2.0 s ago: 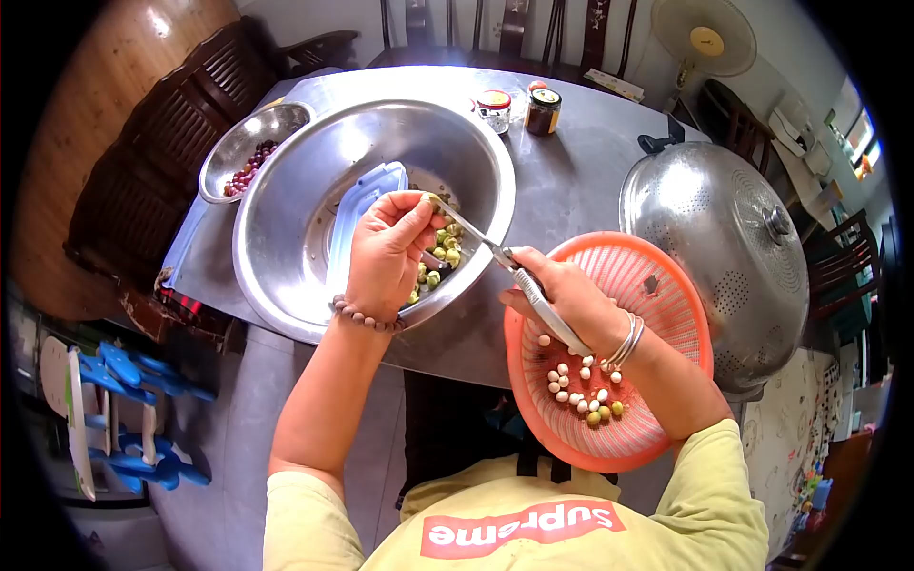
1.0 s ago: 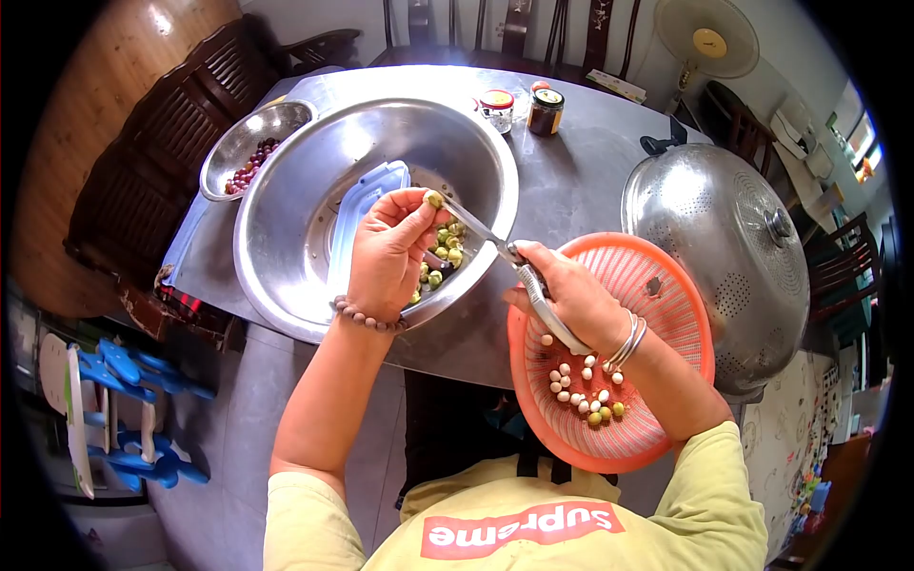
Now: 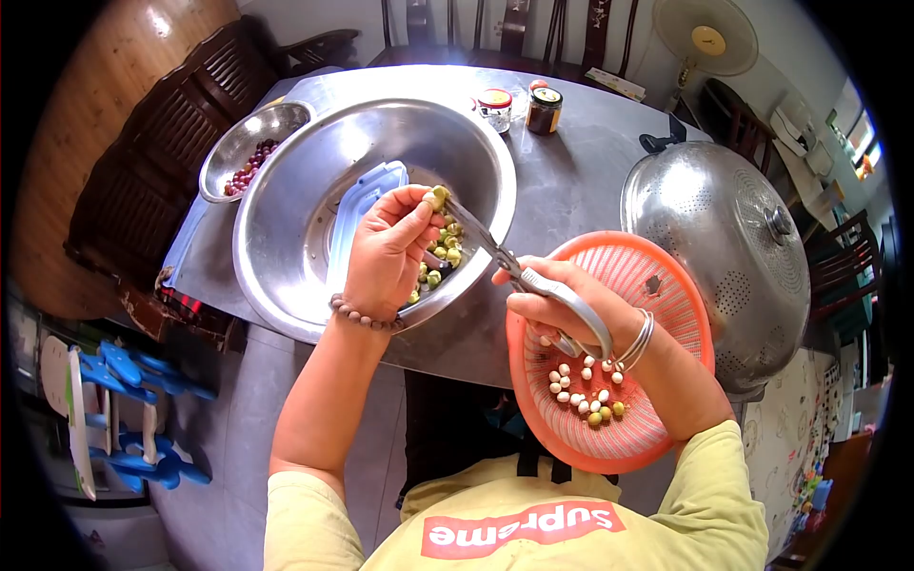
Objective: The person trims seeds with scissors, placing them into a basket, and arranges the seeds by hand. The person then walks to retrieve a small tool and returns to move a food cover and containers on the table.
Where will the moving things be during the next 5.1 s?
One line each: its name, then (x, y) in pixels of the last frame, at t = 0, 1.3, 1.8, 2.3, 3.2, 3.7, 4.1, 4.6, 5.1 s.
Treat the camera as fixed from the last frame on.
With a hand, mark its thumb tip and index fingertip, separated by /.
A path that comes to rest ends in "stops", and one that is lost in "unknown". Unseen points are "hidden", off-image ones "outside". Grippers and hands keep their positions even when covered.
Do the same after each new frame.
metal scissors with grey handles: (520, 273) (520, 271) (531, 271) (556, 277) (652, 280) (667, 293) (671, 294) (671, 289) (668, 287)
small round seed: (434, 198) (399, 186) (392, 186) (450, 222) hidden hidden hidden hidden hidden
left hand: (423, 204)/(425, 193) (397, 188)/(395, 182) (391, 186)/(392, 182) (454, 222)/(454, 218) (582, 318)/(612, 305) (608, 410)/(621, 403) (607, 425)/(616, 415) (604, 434)/(622, 425) (604, 435)/(622, 430)
right hand: (508, 304)/(500, 287) (505, 299)/(496, 285) (530, 300)/(528, 262) (580, 295)/(570, 272) (653, 308)/(652, 271) (665, 318)/(666, 276) stops

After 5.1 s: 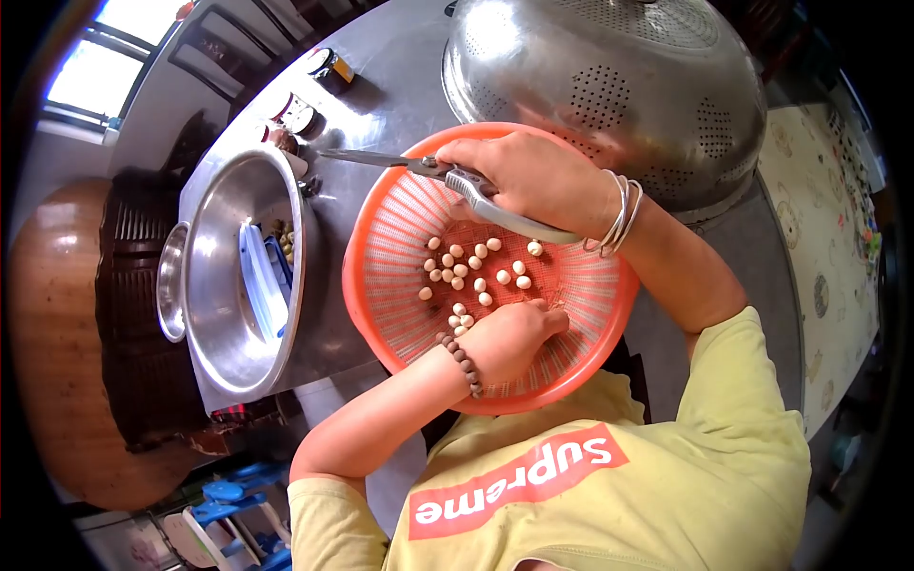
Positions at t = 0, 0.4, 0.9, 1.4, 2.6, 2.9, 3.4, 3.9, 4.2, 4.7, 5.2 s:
metal scissors with grey handles: (450, 174) (444, 175) (413, 185) (341, 257) (309, 229) (309, 233) (314, 239) (312, 234) (308, 243) (309, 250) (306, 242)
small round seed: hidden hidden (369, 224) (313, 263) (247, 242) (244, 244) (242, 247) (237, 247) stops
handful of green seeds: hidden hidden (366, 257) (324, 300) (240, 265) (237, 270) (237, 275) (232, 276) stops
left hand: (535, 348)/(559, 330) (537, 344)/(563, 329) (338, 246)/(357, 212) (302, 273)/(308, 262) (243, 251)/(244, 238) (242, 252)/(241, 243) (240, 256)/(242, 245) (234, 257)/(232, 245) stops
right hand: (453, 214)/(441, 160) (455, 215)/(444, 167) (423, 225)/(404, 170) (351, 292)/(336, 246) (322, 257)/(301, 214) (322, 255)/(299, 215) (324, 262)/(305, 226) (321, 267)/(305, 222) (318, 272)/(304, 235) (315, 290)/(319, 255) (321, 270)/(299, 228)

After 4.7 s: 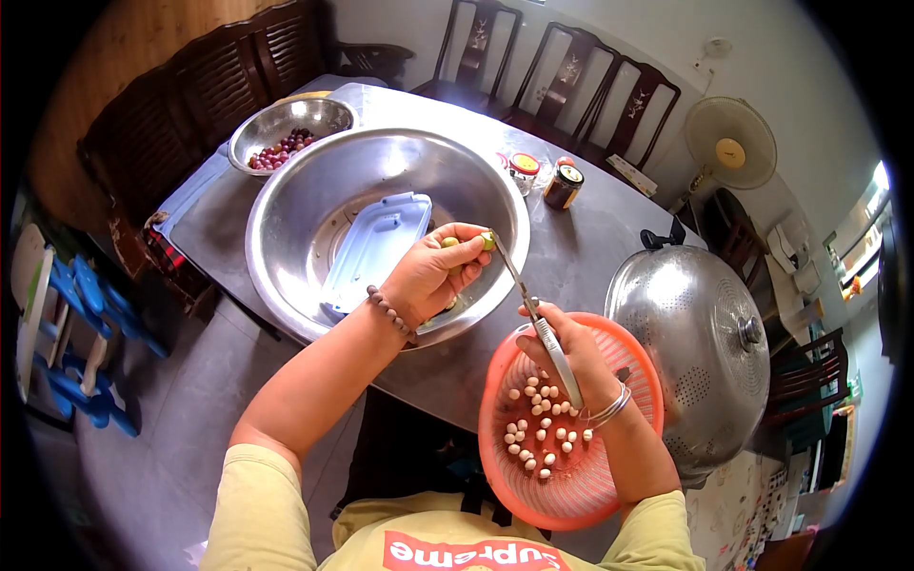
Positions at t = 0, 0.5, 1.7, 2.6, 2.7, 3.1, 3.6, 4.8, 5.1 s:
right hand: (518, 345)/(524, 320) (527, 335)/(544, 295) (517, 343)/(517, 326) (522, 336)/(535, 303) (521, 338)/(533, 304) (520, 339)/(522, 311) (524, 337)/(541, 300) (521, 343)/(519, 322) (524, 341)/(519, 324)

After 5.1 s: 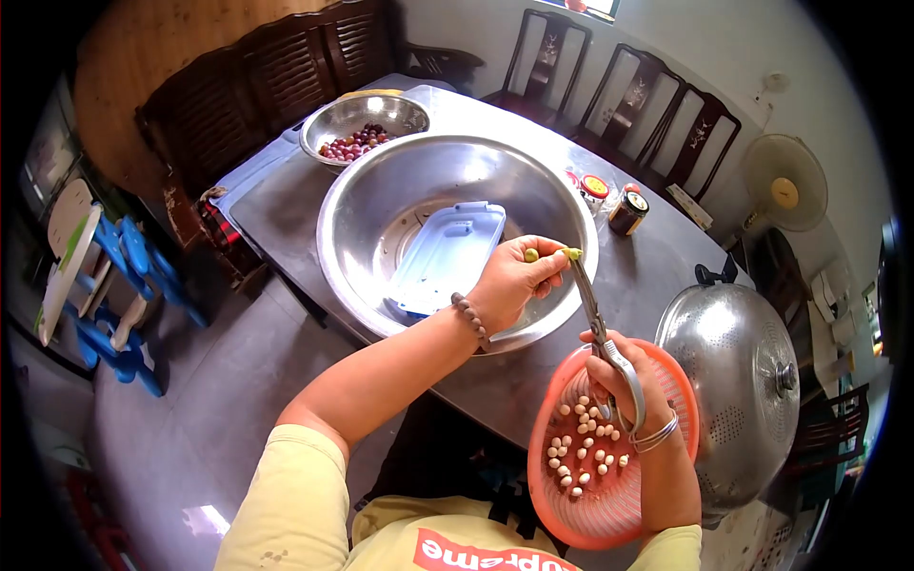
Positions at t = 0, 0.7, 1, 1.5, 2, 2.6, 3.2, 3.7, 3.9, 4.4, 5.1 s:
metal scissors with grey handles: (603, 341) (603, 341) (601, 343) (597, 342) (641, 321) (615, 323) (599, 298) (605, 329) (603, 329) (595, 326) (603, 327)
orange plastic basket: (613, 443) (613, 443) (613, 443) (613, 443) (613, 443) (613, 443) (595, 414) stops
small round seed: (568, 254) (567, 254) (553, 254) (551, 262) (593, 345) hidden hidden hidden hidden hidden hidden
small round seed: hidden hidden hidden hidden hidden (543, 264) (537, 252) (564, 262) (564, 263) (552, 266) (563, 258)
handful of green seeds: (531, 256) (534, 257) (521, 249) (519, 248) (568, 317) (533, 282) (525, 274) (539, 287) (541, 290) (535, 287) (544, 281)
left hand: (562, 256)/(565, 253) (560, 253)/(561, 251) (546, 243)/(544, 244) (546, 238)/(546, 238) (595, 334)/(602, 341) (547, 251)/(556, 257) (527, 245)/(542, 247) (554, 251)/(564, 261) (557, 259)/(566, 269) (548, 255)/(552, 266) (555, 249)/(563, 253)
right hand: (588, 361)/(584, 345) (592, 356)/(582, 345) (585, 359)/(582, 345) (581, 366)/(593, 337) (618, 335)/(627, 310) (595, 343)/(602, 317) (576, 319)/(590, 279) (593, 349)/(610, 316) (594, 346)/(608, 317) (587, 343)/(598, 317) (588, 347)/(607, 316)

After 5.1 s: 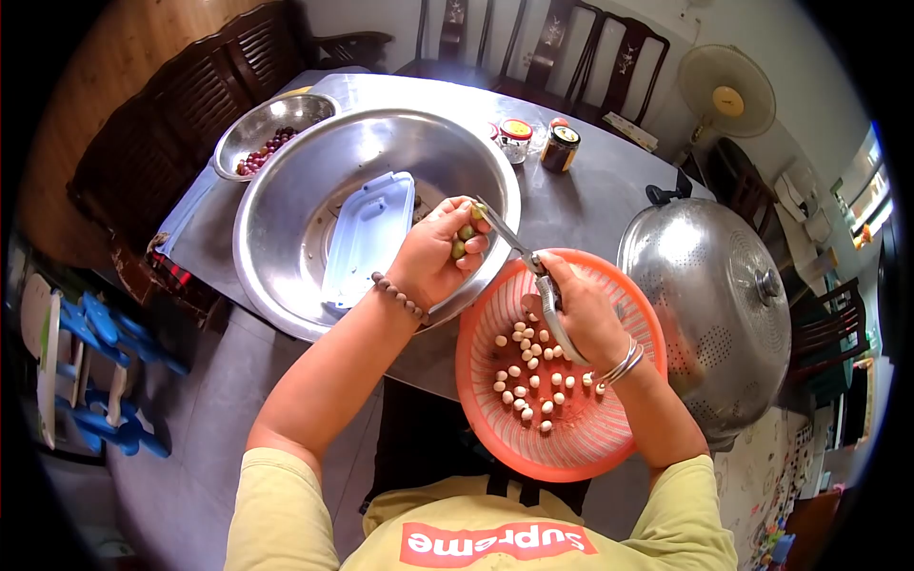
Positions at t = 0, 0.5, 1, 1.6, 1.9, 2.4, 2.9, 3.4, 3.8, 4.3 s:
left hand: (465, 203)/(475, 206) (466, 201)/(475, 215) (474, 200)/(477, 205) (474, 202)/(481, 206) (471, 202)/(480, 206) (469, 199)/(486, 200) (475, 203)/(479, 205) (468, 200)/(480, 199) (464, 201)/(478, 182) (469, 203)/(484, 185)
right hand: (528, 299)/(543, 261) (525, 306)/(530, 269) (525, 306)/(530, 270) (529, 296)/(541, 260) (528, 302)/(534, 269) (529, 301)/(539, 267) (537, 294)/(545, 263) (529, 311)/(525, 281) (529, 306)/(533, 272) (533, 310)/(524, 283)

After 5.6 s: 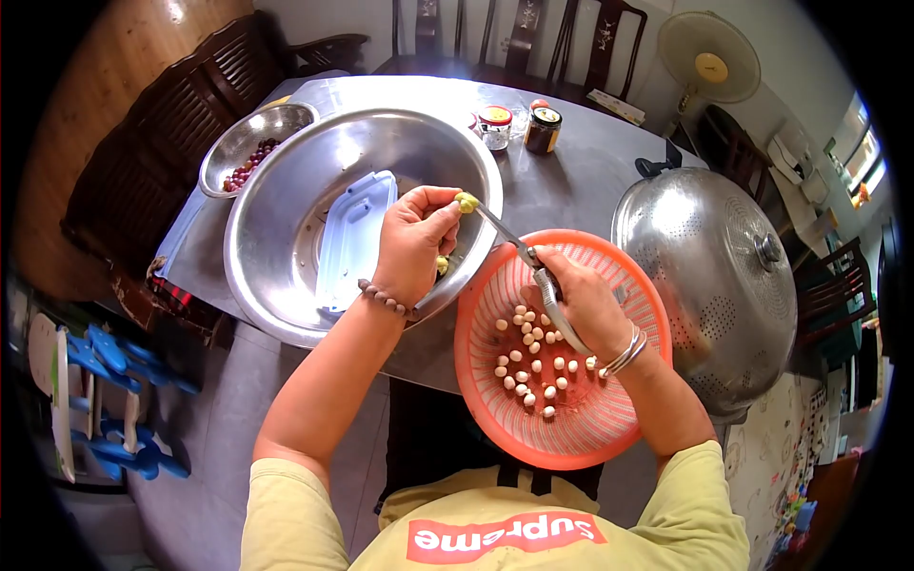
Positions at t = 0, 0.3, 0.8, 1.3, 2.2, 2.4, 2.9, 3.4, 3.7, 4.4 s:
metal scissors with grey handles: (538, 267) (536, 264) (532, 261) (532, 264) (533, 268) (536, 277) (571, 244) (544, 262) stops
small round seed: (464, 203) (466, 195) (460, 197) (457, 202) (476, 210) (455, 203) (510, 261) hidden hidden hidden
left hand: (457, 206)/(461, 197) (457, 197)/(463, 189) (453, 200)/(462, 190) (449, 203)/(459, 191) (476, 208)/(477, 206) (454, 200)/(453, 198) (500, 233)/(513, 243) (450, 220)/(456, 201) (441, 206)/(453, 194) (450, 193)/(460, 198)
right hand: (530, 287)/(533, 255) (525, 290)/(531, 256) (525, 286)/(530, 254) (527, 281)/(532, 252) (535, 287)/(537, 258) (541, 294)/(538, 266) (555, 274)/(562, 241) (534, 292)/(540, 251) stops

